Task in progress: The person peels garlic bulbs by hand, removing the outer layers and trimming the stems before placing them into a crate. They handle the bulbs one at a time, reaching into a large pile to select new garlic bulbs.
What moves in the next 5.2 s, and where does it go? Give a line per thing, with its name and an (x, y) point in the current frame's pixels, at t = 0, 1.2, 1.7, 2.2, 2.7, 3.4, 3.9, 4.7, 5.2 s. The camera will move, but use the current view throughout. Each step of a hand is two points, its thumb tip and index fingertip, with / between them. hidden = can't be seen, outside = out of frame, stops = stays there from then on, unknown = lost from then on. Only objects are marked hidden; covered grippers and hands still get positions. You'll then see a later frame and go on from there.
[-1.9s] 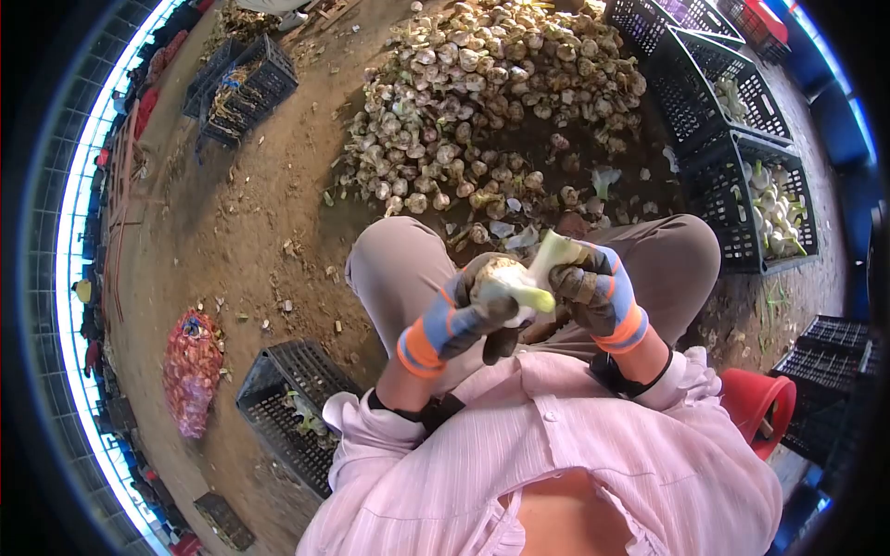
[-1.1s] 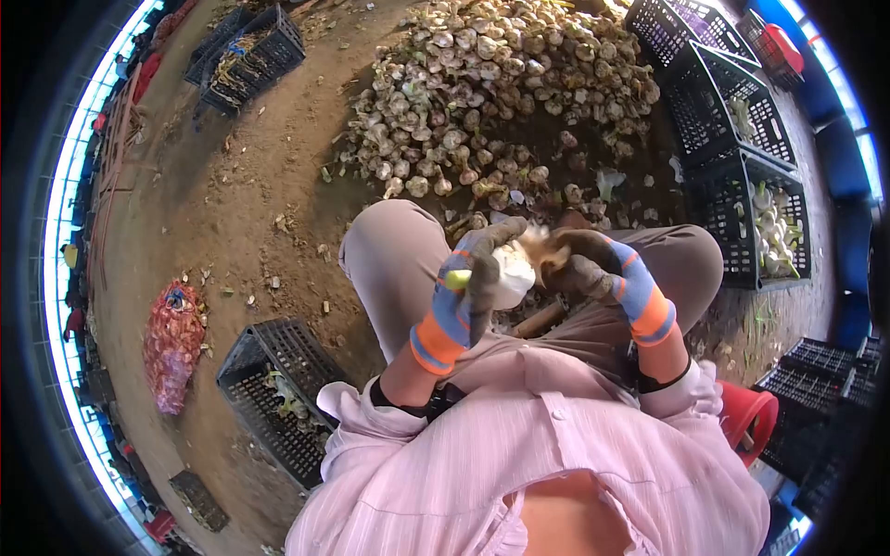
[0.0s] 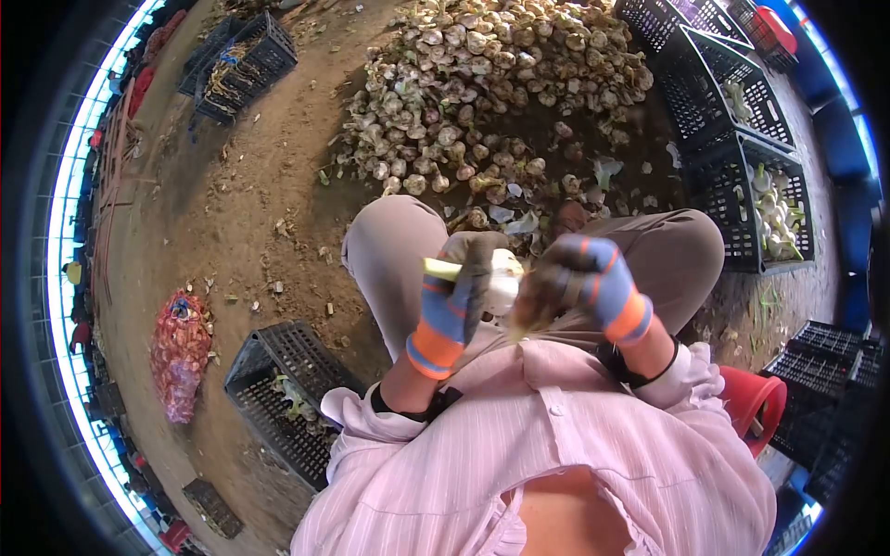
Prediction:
white garlic bulb with green stem: (496, 281) (485, 310) (509, 298) (509, 274) (496, 251) hidden hidden hidden hidden
pinkish garlic bulb with short green stem: (517, 146) (517, 146) (517, 146) (517, 146) (517, 146) (511, 139) (508, 134) (531, 221) (557, 266)
left hand: (480, 248)/(499, 240) (475, 290)/(490, 257) (484, 271)/(512, 241) (484, 248)/(503, 235) (469, 212)/(515, 192) (563, 200)/(569, 199) (468, 171)/(472, 168) (558, 273)/(520, 201) (539, 265)/(553, 239)
right hand: (547, 268)/(546, 268) (523, 315)/(521, 304) (550, 291)/(538, 284) (559, 268)/(561, 264) (563, 278)/(571, 233) (595, 159)/(589, 149) (519, 143)/(518, 135) (563, 226)/(550, 216) (584, 272)/(574, 255)

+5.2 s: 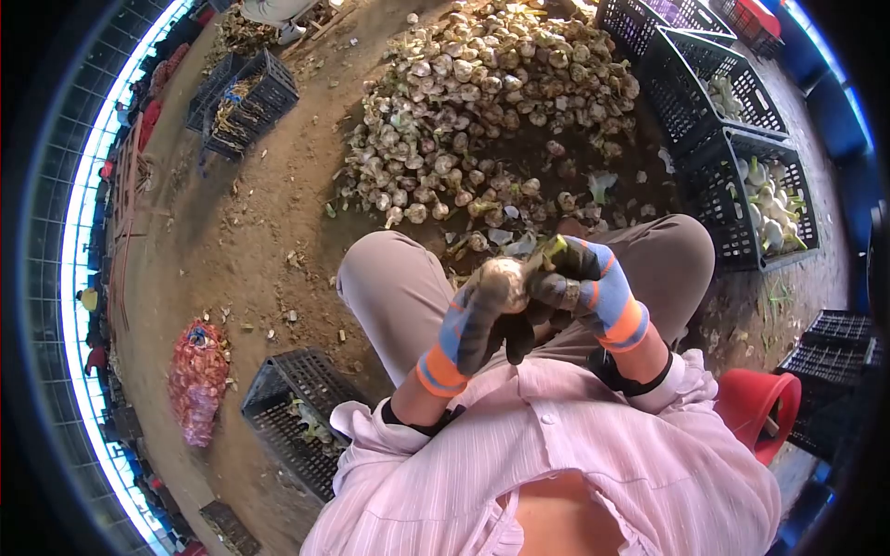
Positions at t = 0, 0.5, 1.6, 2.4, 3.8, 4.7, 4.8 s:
pinkish garlic bulb with short green stem: (503, 285) (497, 275) (505, 272) (516, 281) (474, 310) (478, 302) (480, 306)
left hand: (499, 284)/(522, 259) (470, 259)/(527, 262) (494, 273)/(520, 266) (521, 311)/(519, 247) (441, 274)/(489, 271) (480, 272)/(480, 260) (462, 265)/(481, 268)
right hand: (544, 288)/(535, 273) (554, 270)/(546, 254) (540, 271)/(544, 248) (563, 268)/(551, 255) (537, 260)/(530, 251) (513, 297)/(513, 291) (528, 269)/(526, 270)

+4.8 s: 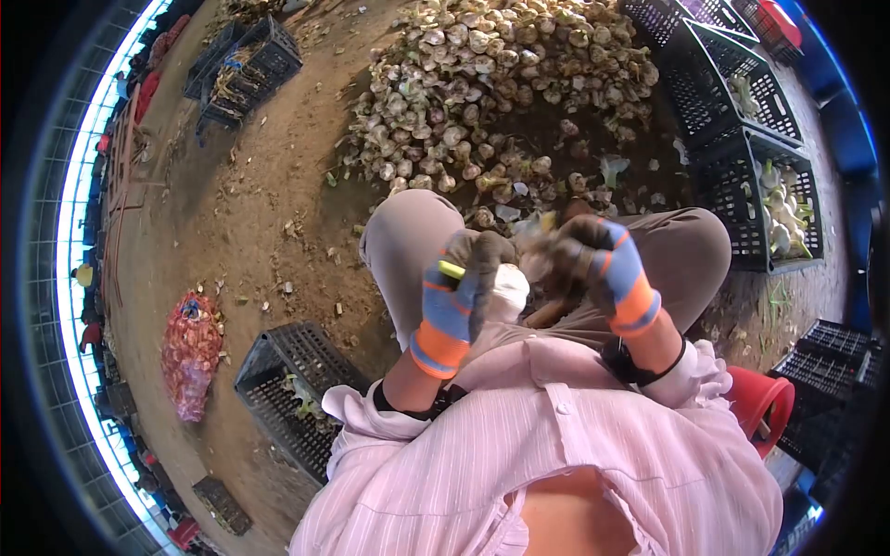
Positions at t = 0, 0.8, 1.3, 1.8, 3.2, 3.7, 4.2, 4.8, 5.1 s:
pinkish garlic bulb with short green stem: (503, 291) (510, 286) (512, 288) (522, 309) (492, 238) (496, 232) (505, 244) (532, 251) (563, 262)
left hand: (488, 245)/(505, 249) (507, 264)/(510, 257) (509, 271)/(512, 255) (508, 268)/(537, 269) (468, 196)/(485, 185) (475, 190)/(488, 183) (502, 208)/(512, 199) (516, 209)/(528, 204) (565, 236)/(563, 222)
right hand: (556, 254)/(552, 254) (534, 268)/(533, 272) (543, 265)/(535, 275) (560, 287)/(550, 271) (520, 225)/(506, 242) (517, 228)/(507, 240) (530, 252)/(529, 217) (534, 234)/(537, 208) (571, 204)/(558, 197)

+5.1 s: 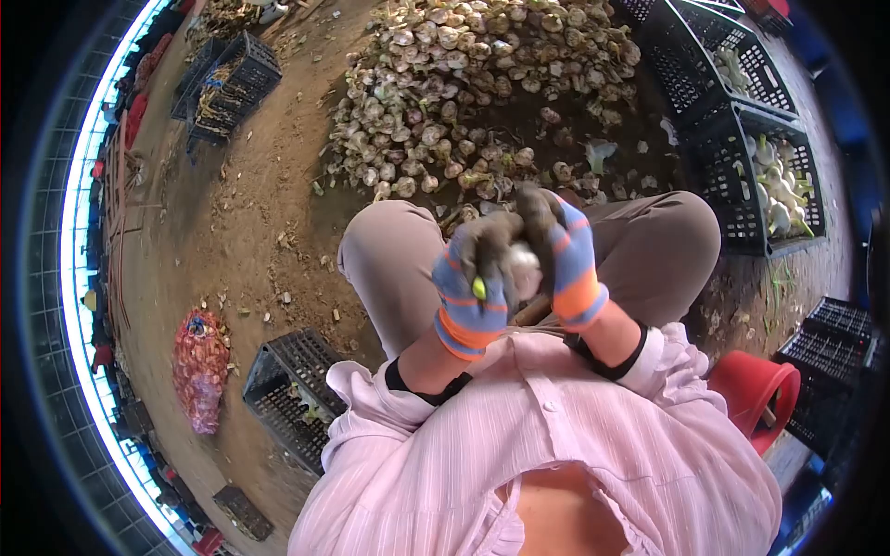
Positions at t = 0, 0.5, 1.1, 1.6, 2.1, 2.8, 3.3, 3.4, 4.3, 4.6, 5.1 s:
pinkish garlic bulb with short green stem: (519, 272) (520, 272) (506, 198) (740, 35) hidden hidden hidden hidden hidden hidden hidden
brown-skinned garlic bulb with green stem: (562, 172) (562, 172) (562, 172) (562, 172) (562, 172) (463, 213) (464, 284) (463, 286) (485, 279) (475, 243) (452, 266)
left hand: (514, 248)/(516, 231) (508, 228)/(508, 214) (485, 168)/(514, 174) (492, 147)/(507, 143) (413, 154)/(423, 153) (426, 192)/(465, 174) (429, 251)/(480, 233) (430, 252)/(481, 234) (480, 286)/(495, 226) (461, 245)/(464, 206) (426, 241)/(452, 221)
right hand: (526, 210)/(514, 203) (544, 227)/(527, 227) (562, 248)/(561, 208) (727, 58)/(697, 50) (561, 171)/(567, 164) (537, 200)/(521, 186) (495, 275)/(485, 251) (494, 278)/(484, 255) (540, 249)/(522, 235) (513, 281)/(508, 268) (493, 287)/(484, 251)

